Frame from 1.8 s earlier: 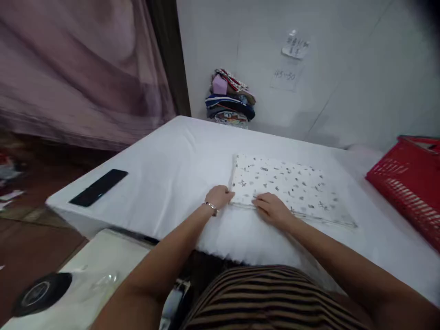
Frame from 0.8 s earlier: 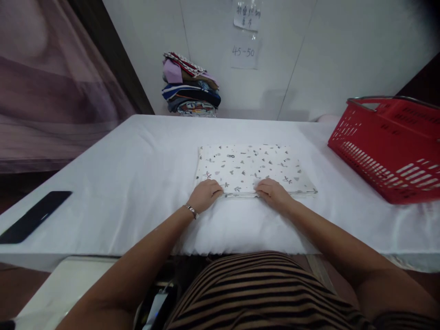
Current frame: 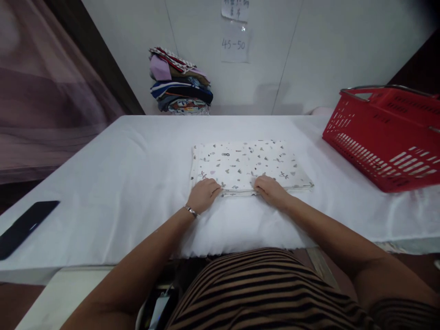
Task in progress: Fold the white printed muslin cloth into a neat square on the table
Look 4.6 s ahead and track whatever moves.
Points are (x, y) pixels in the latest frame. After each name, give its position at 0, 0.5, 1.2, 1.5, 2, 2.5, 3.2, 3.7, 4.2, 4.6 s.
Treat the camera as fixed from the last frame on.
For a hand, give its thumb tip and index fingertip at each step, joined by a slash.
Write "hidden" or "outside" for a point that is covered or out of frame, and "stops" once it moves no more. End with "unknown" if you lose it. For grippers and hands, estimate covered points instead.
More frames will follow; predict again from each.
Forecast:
left hand: (222, 188)/(220, 192) (224, 194)/(225, 188) (224, 191)/(224, 191) (226, 193)/(226, 191) (224, 193)/(226, 195) (225, 195)/(225, 192) (231, 195)/(232, 195) (235, 198)/(236, 199) (235, 198)/(236, 197) (219, 198)/(222, 200)
right hand: (257, 187)/(257, 192) (256, 192)/(252, 191) (256, 195)/(253, 192) (256, 192)/(252, 191) (257, 191)/(254, 192) (257, 190)/(255, 191) (244, 189)/(242, 187) (244, 190)/(240, 187) stops

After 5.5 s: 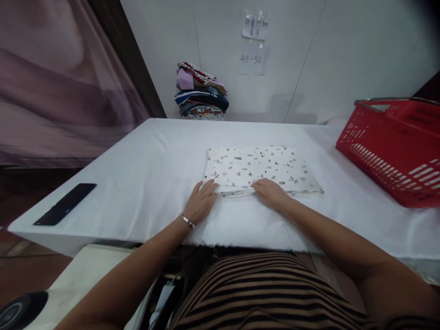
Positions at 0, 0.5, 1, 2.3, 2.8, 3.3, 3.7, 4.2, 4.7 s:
left hand: (213, 198)/(217, 200) (210, 196)/(216, 196) (212, 195)/(216, 196) (275, 191)/(274, 188) stops
right hand: (257, 191)/(251, 188) (233, 199)/(231, 200) (226, 197)/(226, 197) (329, 199)/(324, 193) (321, 196)/(318, 195) (328, 195)/(325, 196) (328, 192)/(324, 191) (321, 193)/(319, 192) (325, 196)/(321, 195)

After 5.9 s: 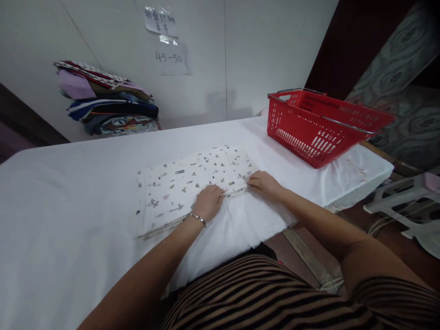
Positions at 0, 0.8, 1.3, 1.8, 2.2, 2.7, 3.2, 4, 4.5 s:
left hand: (223, 196)/(223, 196) (227, 198)/(226, 193) (233, 190)/(232, 188) (232, 190)/(232, 189) (236, 194)/(234, 190) (233, 189)/(233, 187) (234, 189)/(233, 187) (223, 196)/(234, 185) (214, 193)/(226, 180)
right hand: (250, 188)/(247, 186) (248, 184)/(248, 186) (249, 183)/(249, 186) (250, 188)/(247, 188) (249, 185)/(248, 187) (251, 186)/(244, 184) (242, 192)/(241, 193) (237, 196)/(237, 197) (230, 199)/(231, 199)

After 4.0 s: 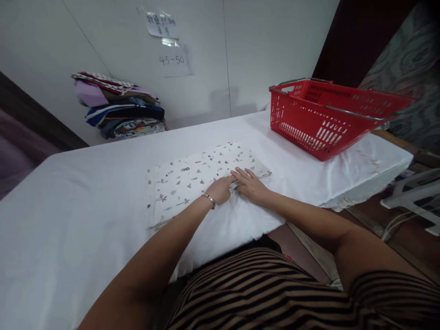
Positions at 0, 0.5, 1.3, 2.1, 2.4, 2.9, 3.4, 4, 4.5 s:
left hand: (226, 190)/(237, 180) (217, 187)/(229, 175) (211, 185)/(211, 178) (223, 200)/(226, 193) (223, 199)/(228, 193) (223, 200)/(228, 193) (218, 201)/(229, 193) (197, 212)/(208, 199) (181, 221)/(196, 205)
right hand: (240, 190)/(240, 191) (233, 193)/(234, 193) (228, 200)/(230, 201) (279, 173)/(275, 168) (265, 169)/(272, 176) (260, 170)/(265, 174) (265, 171)/(267, 168) (269, 173)/(268, 163) (269, 173)/(268, 167)

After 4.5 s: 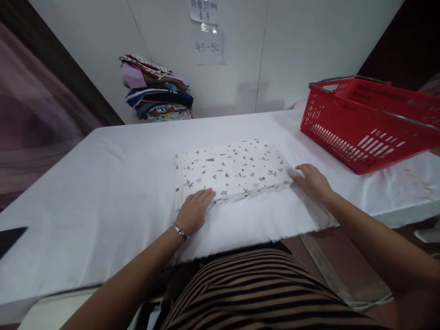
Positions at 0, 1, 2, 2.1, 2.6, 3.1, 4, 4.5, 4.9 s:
left hand: (201, 207)/(216, 194) (216, 198)/(217, 202) (180, 187)/(173, 181) (176, 180)/(170, 177) (177, 169)/(173, 168) (177, 170)/(178, 171) (176, 169)/(183, 168) (174, 160)/(178, 161) (175, 160)/(180, 158)
right hand: (294, 176)/(293, 169) (258, 189)/(254, 192) (232, 185)/(230, 172) (228, 178)/(226, 166) (218, 160)/(219, 153) (178, 155)/(181, 158) (177, 162)/(180, 163) (178, 160)/(179, 161) (191, 149)/(191, 149)

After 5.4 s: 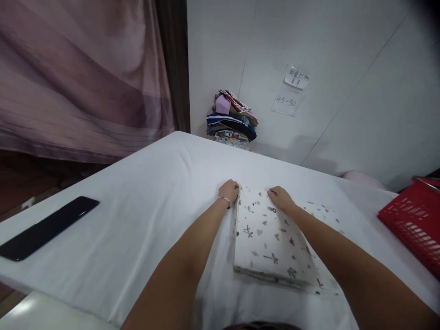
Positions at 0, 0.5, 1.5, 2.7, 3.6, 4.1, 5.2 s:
white printed muslin cloth: (296, 235) (296, 234) (296, 235) (295, 233) (298, 235) (302, 238) (312, 250)
left hand: (238, 189)/(239, 191) (235, 186)/(236, 188) (235, 187)/(236, 189) (236, 185)/(237, 183) (237, 189)/(239, 186) (231, 205)/(231, 201) (241, 275)/(234, 269)
right hand: (269, 192)/(268, 192) (268, 192)/(268, 191) (248, 193)/(245, 188) (248, 194)/(244, 188) (236, 212)/(236, 199) (237, 239)/(236, 217) (247, 261)/(245, 262)

